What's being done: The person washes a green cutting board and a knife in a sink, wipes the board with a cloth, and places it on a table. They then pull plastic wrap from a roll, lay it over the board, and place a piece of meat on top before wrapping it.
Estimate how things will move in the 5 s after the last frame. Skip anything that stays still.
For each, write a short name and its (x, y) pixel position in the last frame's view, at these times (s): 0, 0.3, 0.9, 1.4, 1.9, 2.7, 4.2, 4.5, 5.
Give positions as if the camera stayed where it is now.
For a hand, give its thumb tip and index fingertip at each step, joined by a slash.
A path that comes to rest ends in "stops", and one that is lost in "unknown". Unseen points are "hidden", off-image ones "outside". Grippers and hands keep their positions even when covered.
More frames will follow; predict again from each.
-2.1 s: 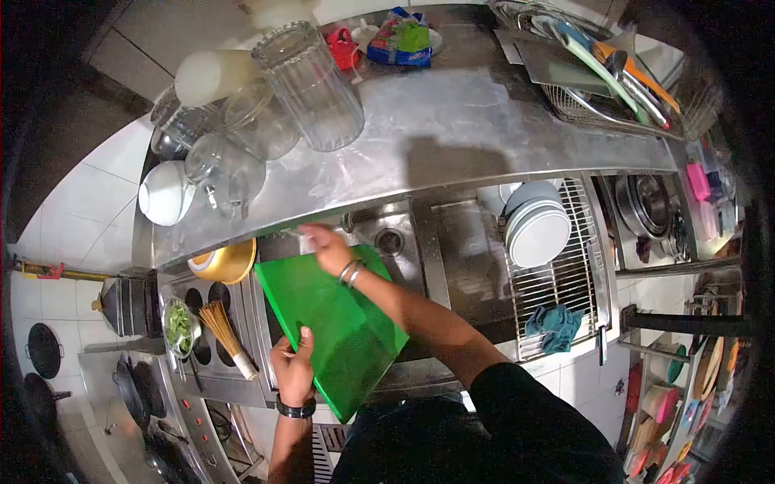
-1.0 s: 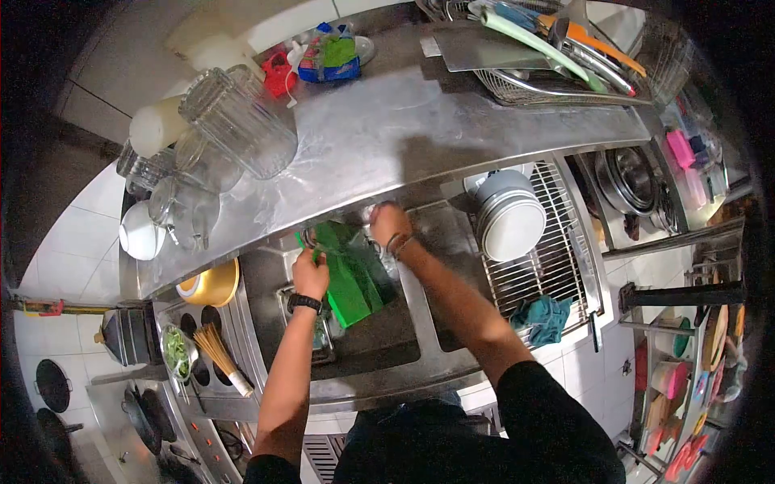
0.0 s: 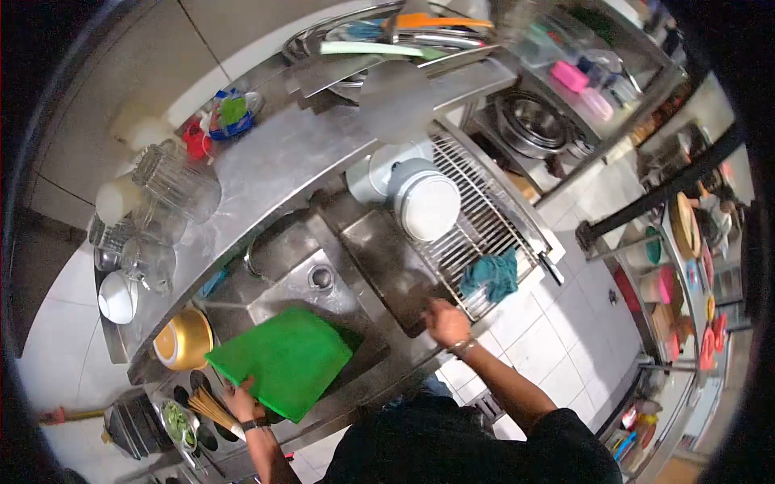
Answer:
green cutting board: (282, 361) (284, 379) (270, 408) (428, 437) (600, 426) (634, 459) (653, 371) (637, 327) (641, 314)
left hand: (248, 380)/(233, 366) (253, 396)/(249, 393) (211, 469)/(205, 445) (282, 480)/(285, 452) (613, 416)/(614, 411) (636, 452)/(638, 447) (652, 364)/(653, 361) (638, 324)/(636, 322) (640, 311)/(637, 308)
right hand: (426, 316)/(429, 302) (492, 307)/(502, 288) (454, 433)/(465, 411) (487, 459)/(468, 450) (587, 444)/(583, 437) (559, 482)/(555, 483) outside (471, 465)/(467, 472) (599, 452)/(605, 453)

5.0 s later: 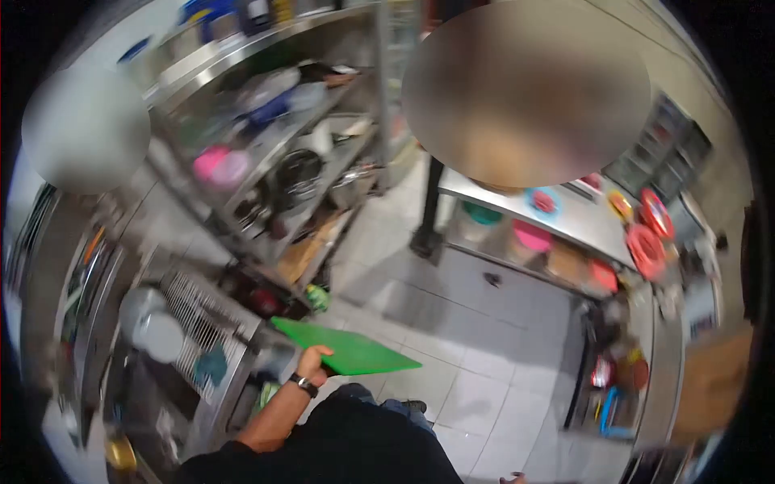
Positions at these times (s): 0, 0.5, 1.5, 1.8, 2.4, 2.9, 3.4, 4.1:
green cutting board: (345, 348) (335, 350) (341, 346) (368, 309) (381, 302) (370, 309) (381, 297) (424, 318)
teal cloth: (209, 367) (209, 367) (312, 268) (383, 351) (436, 251) (441, 339) (443, 355) (494, 419)
left hand: (329, 349)/(335, 344) (327, 358)/(335, 351) (336, 340)/(341, 338) (347, 335)/(360, 326) (369, 340)/(378, 322) (329, 316)/(343, 307) (360, 311)/(370, 300) (350, 313)/(378, 296)
right hand: (499, 478)/(513, 475) (411, 380)/(422, 362) (307, 250)/(309, 243) (353, 339)/(359, 339) (403, 286)/(412, 276) (442, 319)/(445, 321) (391, 372)/(402, 352) (507, 416)/(507, 392)

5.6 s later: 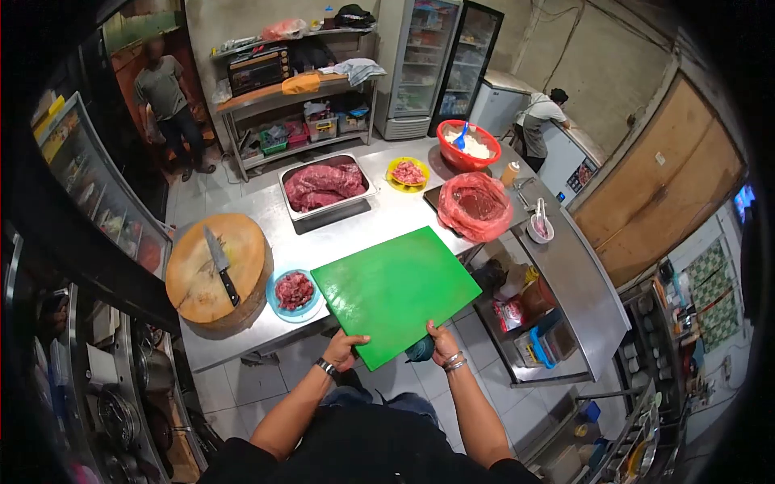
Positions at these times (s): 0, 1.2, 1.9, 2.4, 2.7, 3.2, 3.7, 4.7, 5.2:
green cutting board: (396, 294) (362, 255) stops
teal cloth: (420, 350) (397, 331) (459, 265) (366, 355) (337, 445) (419, 474) (246, 366) (227, 334) (227, 334)
left hand: (367, 338)/(369, 322) (342, 357)/(340, 356) (345, 309)/(350, 322) (330, 336)/(350, 332) (312, 442)/(325, 441) (393, 472)/(401, 473) (222, 373)/(230, 361) (242, 351)/(219, 355) outside
right hand: (429, 320)/(420, 319) (383, 312)/(393, 320) (475, 261)/(482, 259) (367, 342)/(349, 333) (372, 344)/(364, 339) (441, 342)/(441, 341) (433, 332)/(431, 331) (460, 346)/(460, 347) (425, 359)/(427, 360)

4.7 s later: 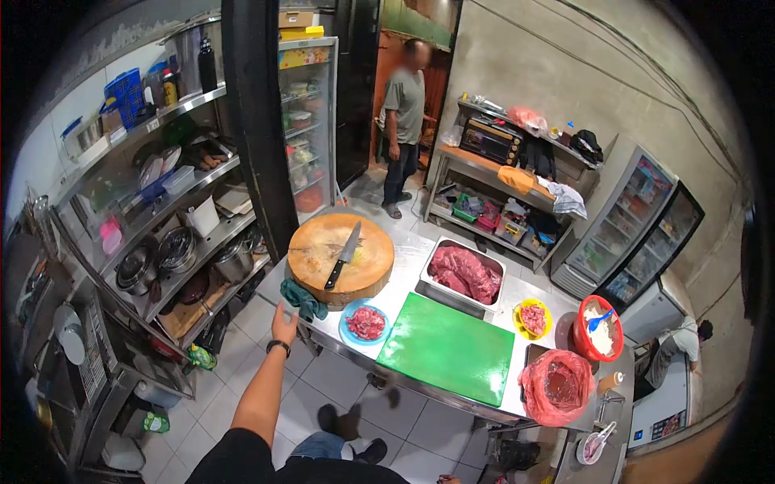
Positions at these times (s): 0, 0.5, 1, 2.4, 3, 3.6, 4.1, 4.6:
long black-handled knife: hidden hidden (104, 361) (69, 373) (58, 424) hidden hidden hidden
green scouring pad: hidden hidden hidden (80, 438) (80, 438) (80, 438) (83, 441) (61, 407)
left hand: (299, 316)/(283, 301) outside outside (67, 401)/(70, 396) unknown
right hand: (438, 478)/(436, 478) (404, 459)/(404, 460) (239, 413)/(241, 411) (72, 388)/(70, 377) (66, 345)/(66, 338) (56, 371)/(57, 367) (83, 440)/(85, 440) (58, 399)/(59, 406)

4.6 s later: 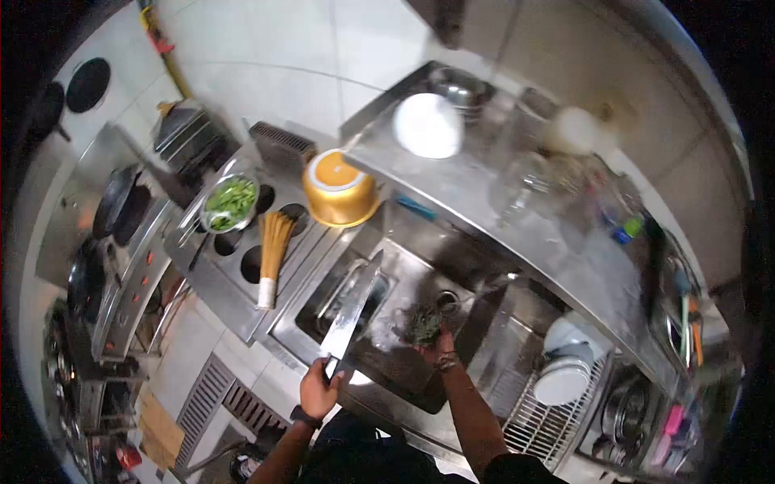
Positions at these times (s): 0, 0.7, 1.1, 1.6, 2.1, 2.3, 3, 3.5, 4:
long black-handled knife: (349, 315) (462, 328) (443, 334) (440, 335) (389, 336) (411, 335) (414, 345) (304, 379) (445, 294)
green scouring pad: (423, 325) (477, 323) (454, 312) (459, 310) (499, 286) (459, 303) (418, 331) (368, 298) (368, 298)
left hand: (342, 374)/(327, 363) (460, 344)/(450, 340) (439, 352)/(430, 348) (433, 355)/(424, 350) (378, 357)/(388, 371) (392, 353)/(398, 369) (402, 354)/(405, 373) (285, 405)/(297, 421) (448, 334)/(442, 340)
right hand: (439, 317)/(420, 314) (483, 332)/(483, 327) (460, 307)/(468, 307) (447, 308)/(457, 305) (481, 295)/(489, 291) (465, 303)/(475, 292) (426, 334)/(430, 319) (400, 279)/(401, 282) (468, 282)/(462, 284)

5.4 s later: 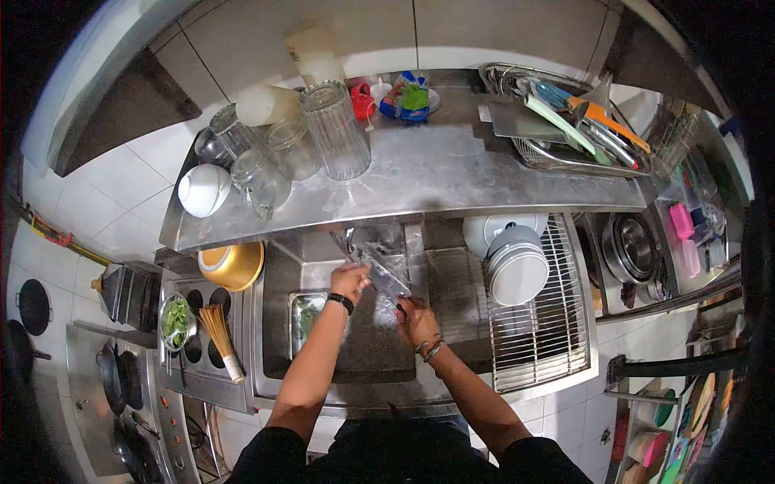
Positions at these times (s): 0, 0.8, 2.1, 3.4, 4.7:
long black-handled knife: (381, 277) (383, 278) (382, 272) (298, 370) (596, 456)
left hand: (366, 265)/(357, 267) (377, 274)/(365, 275) (370, 265)/(364, 266) (300, 373)/(299, 378) (498, 365)/(491, 372)
right hand: (396, 310)/(397, 296) (393, 310)/(394, 298) (394, 307)/(396, 297) (432, 203)/(439, 197) outside

